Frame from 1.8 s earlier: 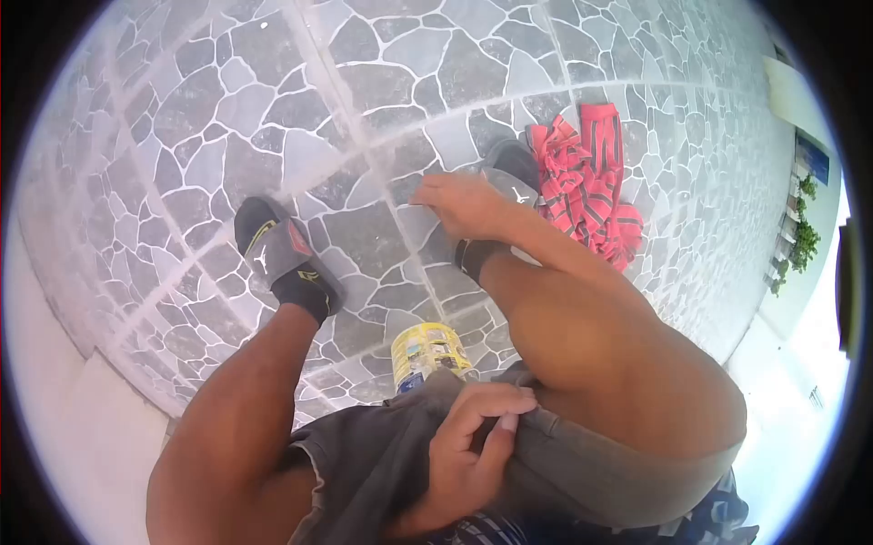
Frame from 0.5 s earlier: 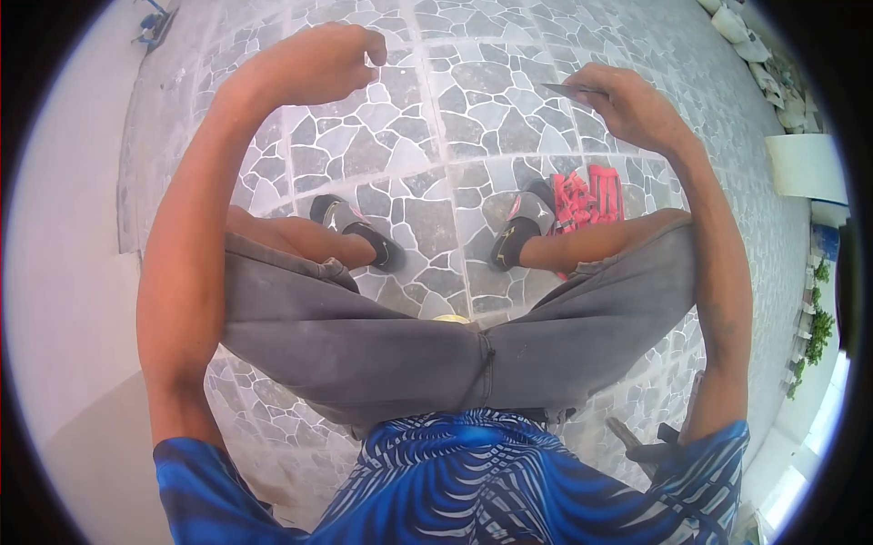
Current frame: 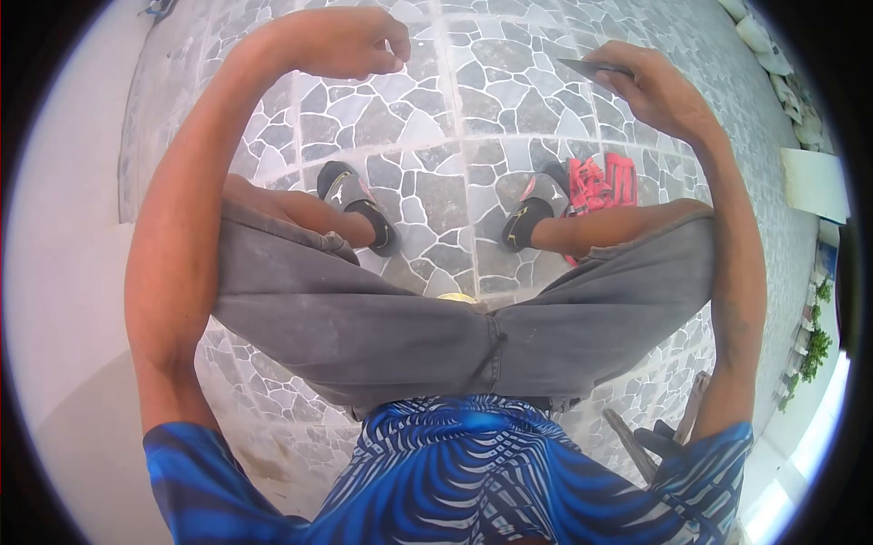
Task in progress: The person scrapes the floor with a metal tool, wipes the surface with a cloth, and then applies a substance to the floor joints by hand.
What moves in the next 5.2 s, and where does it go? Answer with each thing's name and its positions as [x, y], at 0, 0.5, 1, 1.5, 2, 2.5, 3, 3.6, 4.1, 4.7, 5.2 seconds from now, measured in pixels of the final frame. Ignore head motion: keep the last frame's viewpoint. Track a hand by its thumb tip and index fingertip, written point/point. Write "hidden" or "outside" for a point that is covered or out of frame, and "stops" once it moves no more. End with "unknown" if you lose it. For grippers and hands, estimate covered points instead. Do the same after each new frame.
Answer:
flat metal scraper: [589, 67] [590, 69] [589, 71] [582, 75] [500, 167] [467, 162] [472, 167] [457, 168] [462, 171] [470, 164] [491, 130]
left hand: [387, 57]/[394, 53] [391, 68]/[391, 59] [381, 72]/[384, 62] [392, 83]/[393, 73] [416, 267]/[416, 259] [403, 276]/[411, 236] [402, 272]/[413, 234] [408, 308]/[420, 268] [404, 290]/[415, 249] [399, 271]/[405, 235] [396, 268]/[402, 236]
right hand: [607, 72]/[595, 56] [604, 73]/[595, 62] [604, 76]/[595, 66] [599, 86]/[586, 75] [497, 146]/[498, 137] [468, 143]/[478, 138] [471, 146]/[476, 139] [456, 154]/[463, 153] [467, 150]/[479, 147] [469, 142]/[475, 138] [482, 128]/[484, 123]

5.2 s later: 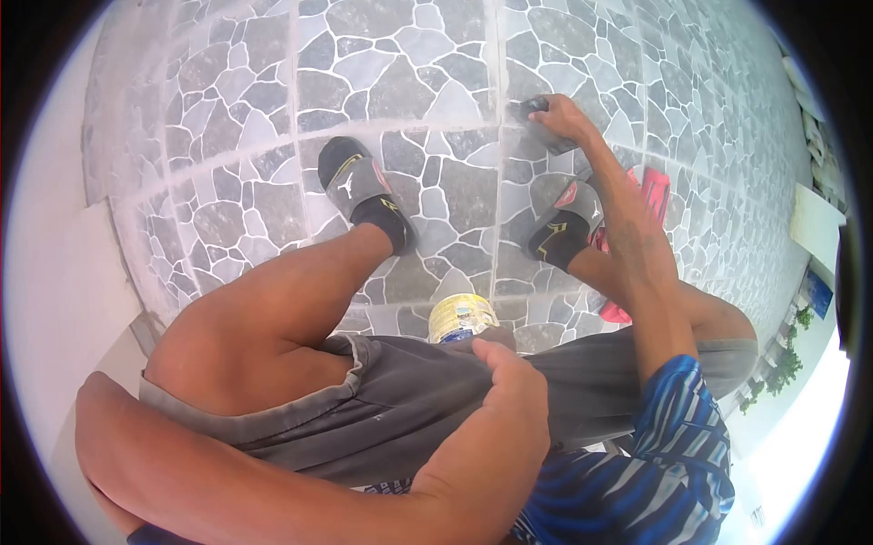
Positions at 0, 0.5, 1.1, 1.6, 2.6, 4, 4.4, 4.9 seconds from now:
flat metal scraper: [540, 124] [514, 102] [517, 105] [511, 106] [517, 103] [527, 117] [538, 156] [510, 155]
left hand: [495, 442]/[494, 384] [488, 421]/[490, 349] [502, 407]/[502, 341] [511, 408]/[511, 338] [519, 403]/[528, 344] [523, 398]/[531, 339] [510, 390]/[524, 336] [511, 382]/[523, 341]
right hand: [532, 120]/[532, 112] [522, 104]/[510, 95] [520, 107]/[507, 96] [521, 101]/[507, 95] [530, 101]/[519, 96] [526, 111]/[512, 100] [530, 131]/[531, 125] [514, 131]/[515, 128]

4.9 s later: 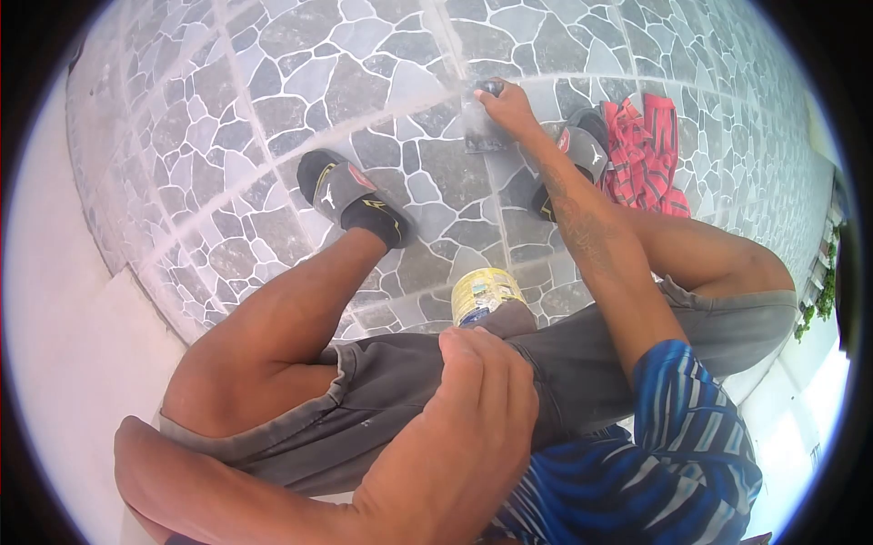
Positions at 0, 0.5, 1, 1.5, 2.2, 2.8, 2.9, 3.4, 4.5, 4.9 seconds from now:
flat metal scraper: [484, 119] [469, 134] [446, 127] [443, 125] [456, 70] [481, 64] [487, 63] [489, 47] stops
left hand: [465, 393]/[471, 349] [455, 403]/[459, 363] [450, 401]/[451, 367] [445, 407]/[447, 370] [448, 418]/[455, 366] [350, 271]/[382, 230] [328, 154]/[353, 127] [374, 139]/[380, 127] [368, 136]/[372, 125] [367, 140]/[372, 129]
right hand: [480, 93]/[483, 88] [474, 102]/[478, 95] [463, 103]/[470, 99] [460, 94]/[467, 88] [466, 44]/[475, 50] [548, 43]/[520, 34] [520, 69]/[497, 60] [483, 46]/[493, 41] [474, 45]/[495, 31] [470, 39]/[494, 23]

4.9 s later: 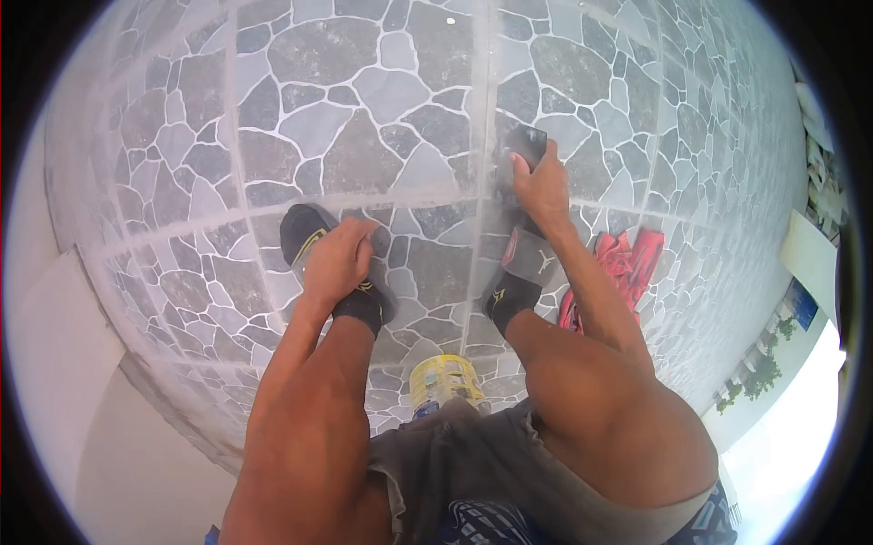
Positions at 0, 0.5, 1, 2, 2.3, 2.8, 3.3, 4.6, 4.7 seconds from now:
flat metal scraper: [520, 159] [513, 120] [514, 89] [515, 63] [525, 85] [519, 44] [506, 16] [506, 2] outside
right hand: [511, 149]/[542, 134] [512, 111]/[534, 98] [515, 83]/[542, 74] [512, 43]/[535, 34] [521, 55]/[540, 47] [518, 22]/[538, 19] [509, 7]/[525, 1] outside outside

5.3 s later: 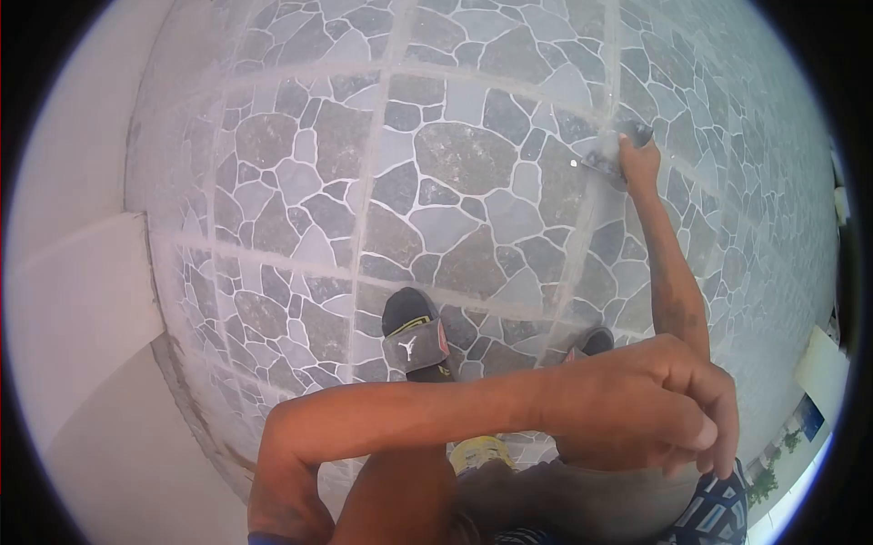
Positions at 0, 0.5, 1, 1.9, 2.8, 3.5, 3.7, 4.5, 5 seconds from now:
flat metal scraper: [610, 151] [613, 137] [607, 151] [610, 152] [550, 263] [560, 242] [584, 181] [573, 173] [587, 159]
left hand: [678, 440]/[694, 459] outside [703, 536]/outside [700, 520]/outside [460, 287]/[461, 299] [450, 307]/[446, 306] stops
right hand: [620, 134]/[629, 129] [623, 125]/[630, 122] [612, 128]/[622, 124] [614, 130]/[624, 124] [555, 285]/[557, 257] [568, 244]/[568, 233] [580, 215]/[582, 205] [583, 198]/[581, 186] [597, 170]/[596, 158]

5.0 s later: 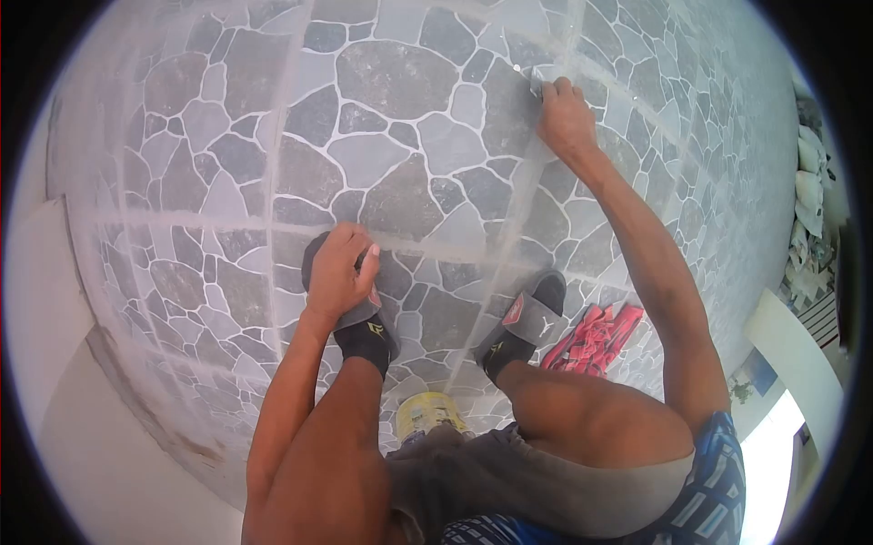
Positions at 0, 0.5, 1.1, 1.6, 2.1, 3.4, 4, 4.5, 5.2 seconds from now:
flat metal scraper: [540, 87] [549, 80] [544, 81] [540, 82] [556, 77] [549, 169] [507, 258] [514, 256] [542, 140]
right hand: [552, 99]/[550, 86] [540, 116]/[546, 109] [545, 94]/[550, 94] [548, 96]/[552, 91] [552, 96]/[555, 92] [544, 200]/[548, 183] [507, 255]/[504, 240] [516, 250]/[515, 232] [543, 158]/[542, 141]

